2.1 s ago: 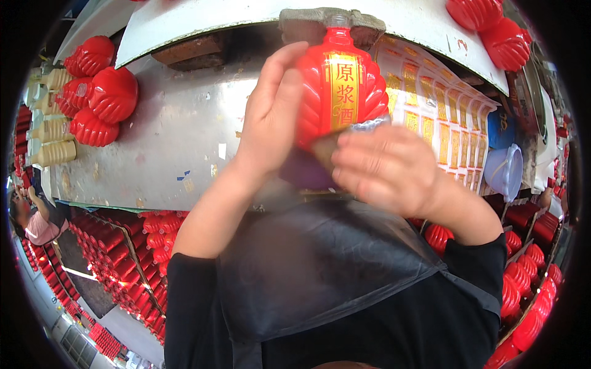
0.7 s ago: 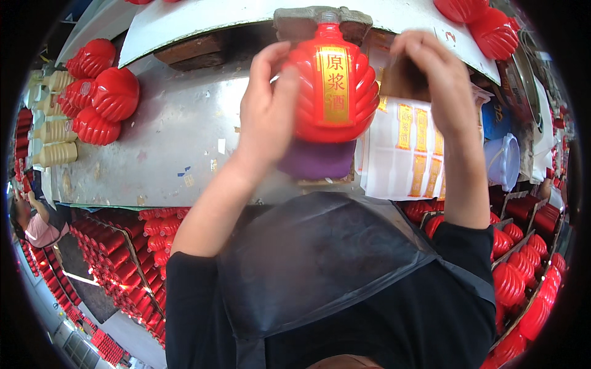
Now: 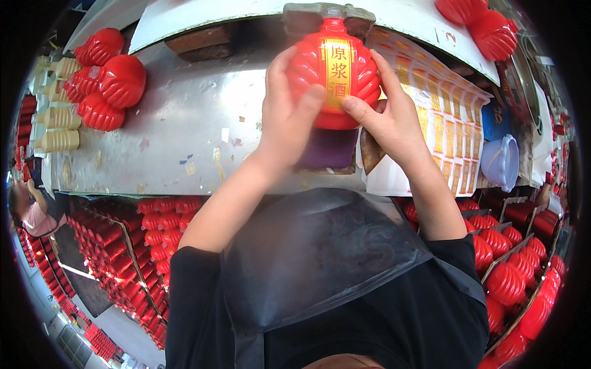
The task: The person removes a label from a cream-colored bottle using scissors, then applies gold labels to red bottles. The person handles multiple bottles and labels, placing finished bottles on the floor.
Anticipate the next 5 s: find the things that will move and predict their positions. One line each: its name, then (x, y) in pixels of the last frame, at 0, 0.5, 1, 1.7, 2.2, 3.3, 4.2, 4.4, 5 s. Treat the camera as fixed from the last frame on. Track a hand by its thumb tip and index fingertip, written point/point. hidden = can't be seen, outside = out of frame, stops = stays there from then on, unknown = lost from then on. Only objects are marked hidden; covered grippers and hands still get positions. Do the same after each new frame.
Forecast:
red bottle with gold label: (333, 77) (334, 77) (332, 77) (328, 77) (332, 74) (337, 90) (339, 94) (338, 85) (332, 93)
brown scraper: (371, 149) (371, 149) (387, 85) (353, 71) (334, 134) (345, 41) (367, 63) (316, 145) (341, 52)
left hand: (322, 86)/(292, 50) (331, 97)/(296, 51) (333, 98)/(294, 51) (332, 99)/(294, 51) (304, 83)/(296, 48) (348, 77)/(319, 29) (335, 52)/(330, 39) (315, 38)/(328, 35) (308, 33)/(325, 31)
right hand: (344, 98)/(371, 55) (352, 93)/(371, 57) (390, 71)/(379, 59) (360, 67)/(355, 41) (357, 151)/(343, 139) (352, 44)/(342, 17) (381, 78)/(382, 68) (343, 149)/(337, 142) (353, 53)/(344, 29)

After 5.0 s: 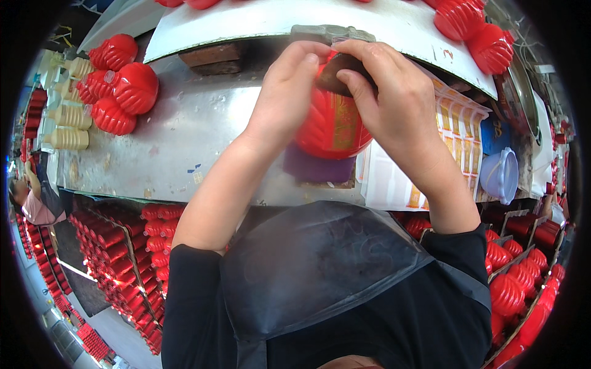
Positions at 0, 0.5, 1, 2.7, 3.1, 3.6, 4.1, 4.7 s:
red bottle with gold label: (333, 111) (337, 108) (341, 113) (326, 121) (178, 248) (228, 311) (238, 294) (239, 295)
brown scraper: (340, 74) (348, 55) (360, 66) (373, 51) (318, 28) (254, 18) outside hidden
left hand: (312, 54)/(328, 52) (344, 88)/(322, 48) (344, 84)/(329, 61) (320, 76)/(311, 73) (164, 247)/(161, 249) (223, 314)/(226, 317) (237, 298)/(239, 300) (234, 298)/(233, 299)
right hand: (353, 74)/(344, 52) (353, 53)/(350, 31) (366, 65)/(362, 40) (370, 47)/(369, 33) (306, 5)/outside (230, 6)/(225, 4) outside (193, 20)/(208, 24)

